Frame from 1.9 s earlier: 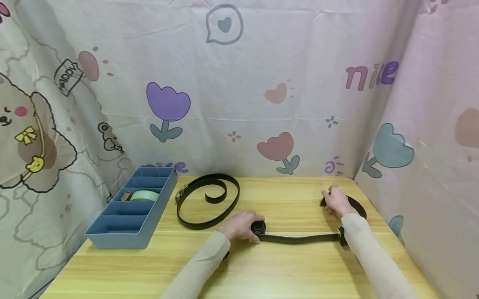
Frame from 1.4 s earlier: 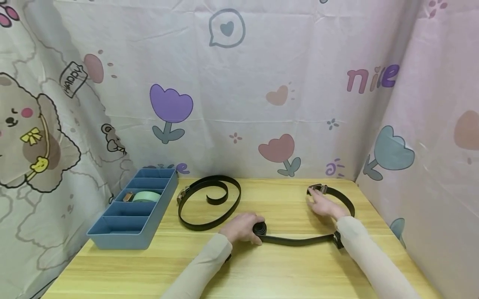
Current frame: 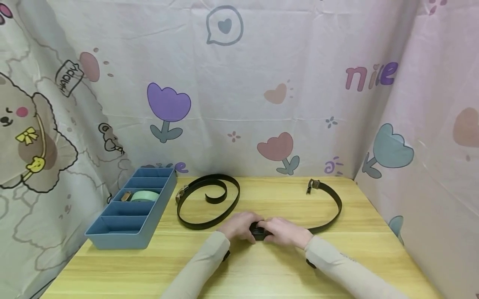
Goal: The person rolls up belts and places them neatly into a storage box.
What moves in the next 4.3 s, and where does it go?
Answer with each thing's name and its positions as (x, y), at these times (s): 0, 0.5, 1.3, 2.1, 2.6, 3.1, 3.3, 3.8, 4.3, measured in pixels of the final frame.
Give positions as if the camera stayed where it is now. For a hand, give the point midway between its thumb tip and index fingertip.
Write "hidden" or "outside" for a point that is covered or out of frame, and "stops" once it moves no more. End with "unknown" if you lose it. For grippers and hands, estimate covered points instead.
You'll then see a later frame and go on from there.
black belt with dark metal buckle: (318, 229) (314, 227) (313, 224) (314, 224) (311, 225) (308, 223) (308, 225) (308, 224) (265, 231)

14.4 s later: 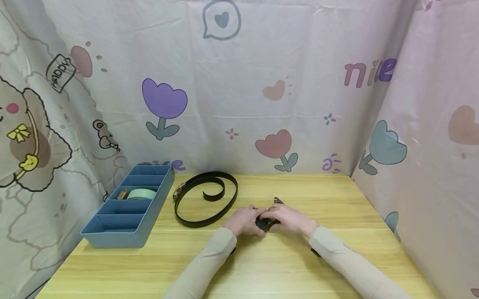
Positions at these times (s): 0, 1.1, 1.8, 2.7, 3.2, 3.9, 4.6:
black belt with dark metal buckle: (264, 223) (263, 222) (261, 221) (263, 221) (258, 209) (240, 207) (193, 196)
left hand: (263, 225) (260, 226) (256, 224) (260, 230) (258, 211) (239, 211) (191, 198)
right hand: (261, 226) (260, 225) (260, 220) (261, 233) (258, 221) (267, 206) (292, 198)

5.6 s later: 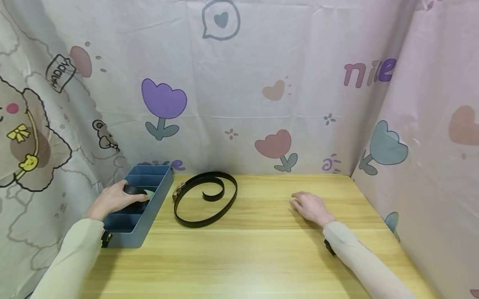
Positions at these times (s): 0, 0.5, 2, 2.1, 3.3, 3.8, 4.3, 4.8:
black belt with dark metal buckle: (135, 194) (135, 202) hidden (132, 206) stops
black belt with gold buckle: (206, 199) (206, 199) (212, 200) (215, 200) (260, 214) (278, 221) (282, 219) (317, 217)
left hand: (128, 189) (127, 199) (153, 197) (168, 200) (226, 217) (223, 224) (231, 229) (245, 224)
right hand: (288, 200) (264, 209) (230, 215) (234, 215) (286, 210) (315, 212) (285, 214) (264, 240)

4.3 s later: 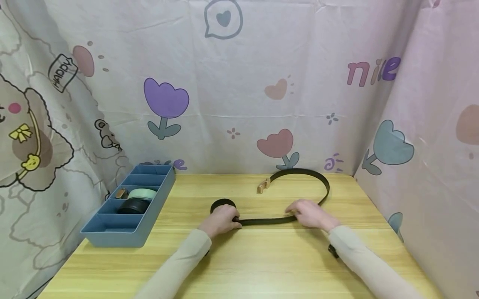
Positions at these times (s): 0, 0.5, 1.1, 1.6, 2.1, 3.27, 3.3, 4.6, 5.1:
black belt with gold buckle: (284, 219) (320, 218) (321, 228) (327, 230) (328, 227) (336, 219) (336, 219) (345, 219) (345, 220)
left hand: (233, 228) (247, 224) (243, 224) (238, 221) (243, 220) (239, 226) (239, 226) (245, 232) (246, 221)
right hand: (287, 214) (267, 240) (253, 244) (264, 241) (252, 241) (256, 230) (255, 231) (247, 232) (244, 232)

